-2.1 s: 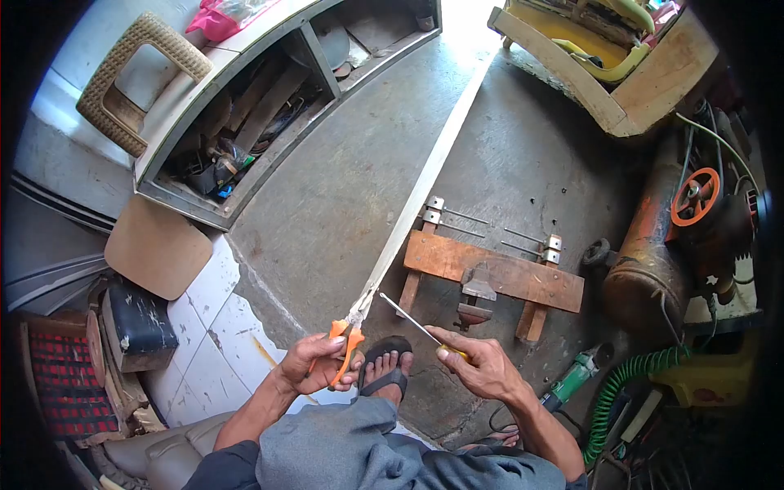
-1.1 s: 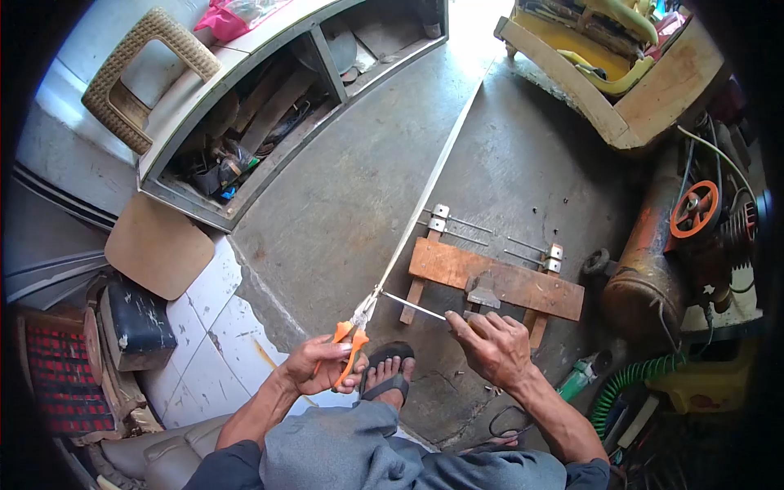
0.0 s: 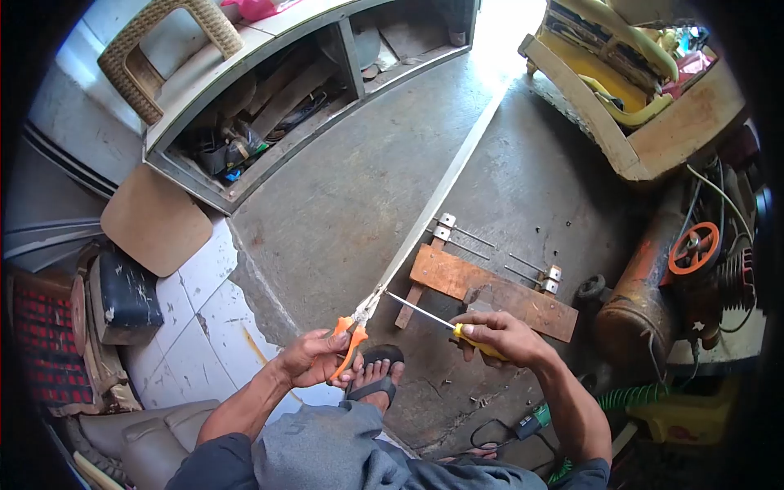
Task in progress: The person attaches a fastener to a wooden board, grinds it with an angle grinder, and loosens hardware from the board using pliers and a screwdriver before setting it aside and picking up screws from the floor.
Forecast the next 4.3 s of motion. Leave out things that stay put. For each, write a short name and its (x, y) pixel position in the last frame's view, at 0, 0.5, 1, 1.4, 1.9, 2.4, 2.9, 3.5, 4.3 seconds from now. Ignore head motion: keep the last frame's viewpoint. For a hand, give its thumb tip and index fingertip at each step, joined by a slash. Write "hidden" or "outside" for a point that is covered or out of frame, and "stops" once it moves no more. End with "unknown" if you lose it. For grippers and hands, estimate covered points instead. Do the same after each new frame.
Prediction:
long pale wooden board: (448, 180) (433, 187) (435, 183) (437, 191) (430, 191) (433, 191) (436, 193) (437, 195) (446, 192)
orange-handled pliers: (353, 331) (349, 334) (357, 339) (368, 344) (368, 343) (370, 345) stops
yellow-handled screwdriver: (451, 327) (448, 326) (459, 319) (470, 327) (464, 332) (465, 325) (467, 327) (470, 332) (466, 342)
left hand: (340, 334)/(361, 342) (348, 343)/(359, 355) (351, 346)/(366, 358) (366, 357)/(379, 363) (365, 355)/(378, 361) (369, 357)/(383, 361) (370, 359)/(385, 363) (371, 360)/(386, 361) (372, 362)/(383, 367)
right hand: (465, 330)/(452, 323) (452, 331)/(446, 318) (474, 333)/(475, 312) (476, 341)/(485, 323) (457, 348)/(465, 328) (459, 331)/(455, 313) (449, 334)/(463, 327) (434, 325)/(451, 318) (407, 316)/(411, 302)

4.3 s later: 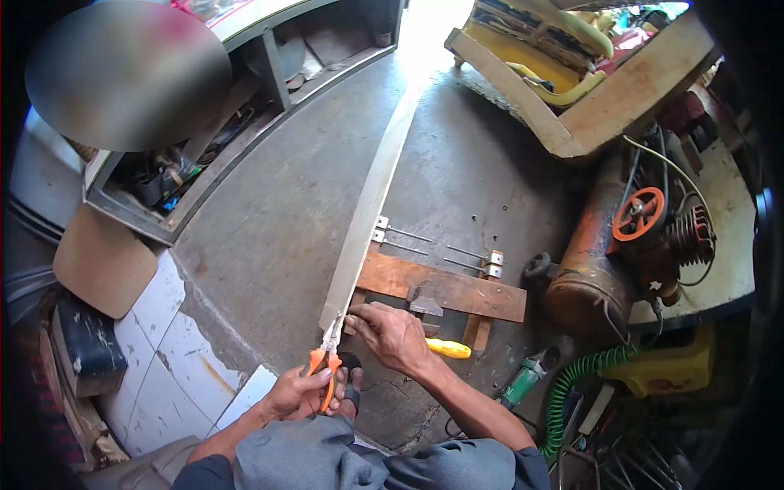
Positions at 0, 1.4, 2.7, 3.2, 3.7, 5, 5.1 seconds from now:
long pale wooden board: (372, 196) (369, 197) (373, 199) (370, 201) (342, 185) stops
orange-handled pliers: (326, 358) (320, 350) (321, 353) (319, 355) (275, 328) (280, 357) (278, 358)
yellow-handled screwdriver: (414, 339) (369, 367) (372, 371) (368, 374) (444, 387) (455, 405) (455, 405)
left hand: (327, 373)/(339, 377) (319, 364)/(334, 367) (322, 367)/(335, 371) (319, 370)/(332, 371) (280, 340)/(275, 336) (285, 370)/(274, 360) (281, 373)/(271, 362)
right hand: (352, 323)/(353, 309) (353, 314)/(347, 313) (352, 315)/(351, 308) (354, 316)/(349, 316) (445, 340)/(452, 328) (500, 235)/(504, 232) (506, 236)/(510, 234)

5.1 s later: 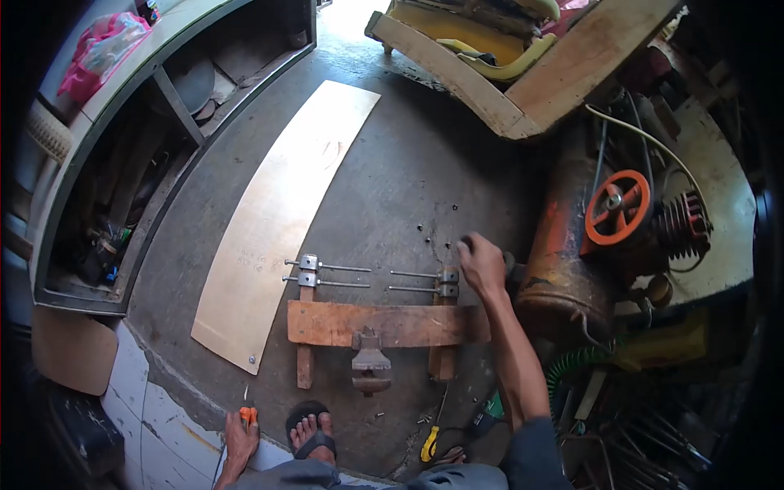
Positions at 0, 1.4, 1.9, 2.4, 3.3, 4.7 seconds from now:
yellow-handled screwdriver: (435, 430) (435, 430) (435, 430) (435, 430) (435, 430) (455, 424)
small dark nut: (419, 228) (419, 228) (441, 232) hidden hidden hidden
small dark nut: (454, 207) (475, 209) hidden hidden hidden hidden
left hand: (255, 427)/(243, 418) (248, 418)/(242, 418) (252, 357)/(254, 351) (263, 333)/(277, 339) (295, 321)/(320, 303) (347, 426)/(347, 415)
right hand: (457, 249)/(462, 244) (481, 203)/(474, 206) (440, 224)/(439, 226) (396, 198)/(404, 195) (348, 272)/(342, 248) (469, 412)/(462, 405)

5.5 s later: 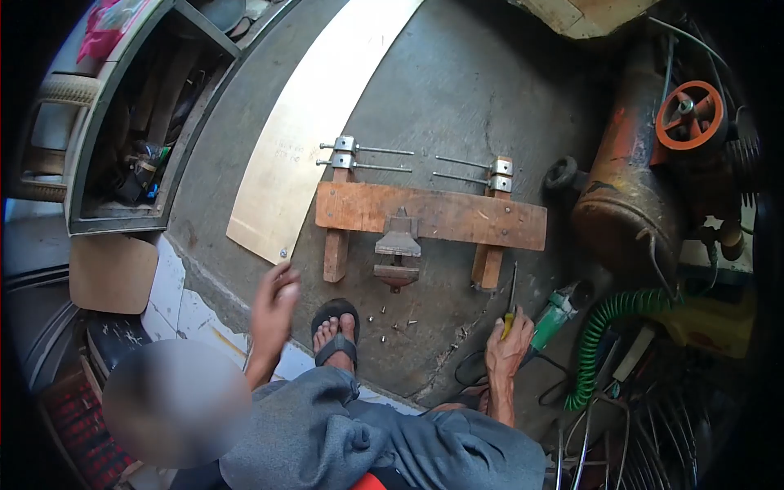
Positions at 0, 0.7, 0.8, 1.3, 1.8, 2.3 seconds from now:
long pale wooden board: (309, 116) (309, 116) (309, 116) (321, 110) (303, 110) (221, 165)
green angle grinder: (550, 321) (550, 321) (550, 321) (550, 321) (558, 323) (578, 327)
left hand: (289, 293)/(291, 276) (317, 177)/(303, 161) (274, 185)/(257, 179) (259, 194)/(229, 191) (223, 196)/(217, 203) (198, 262)/(187, 252)
right hand: (500, 323)/(515, 306) (480, 353)/(484, 340) (483, 361)/(487, 349) (475, 370)/(480, 358) (531, 328)/(564, 329) (551, 338)/(573, 335)

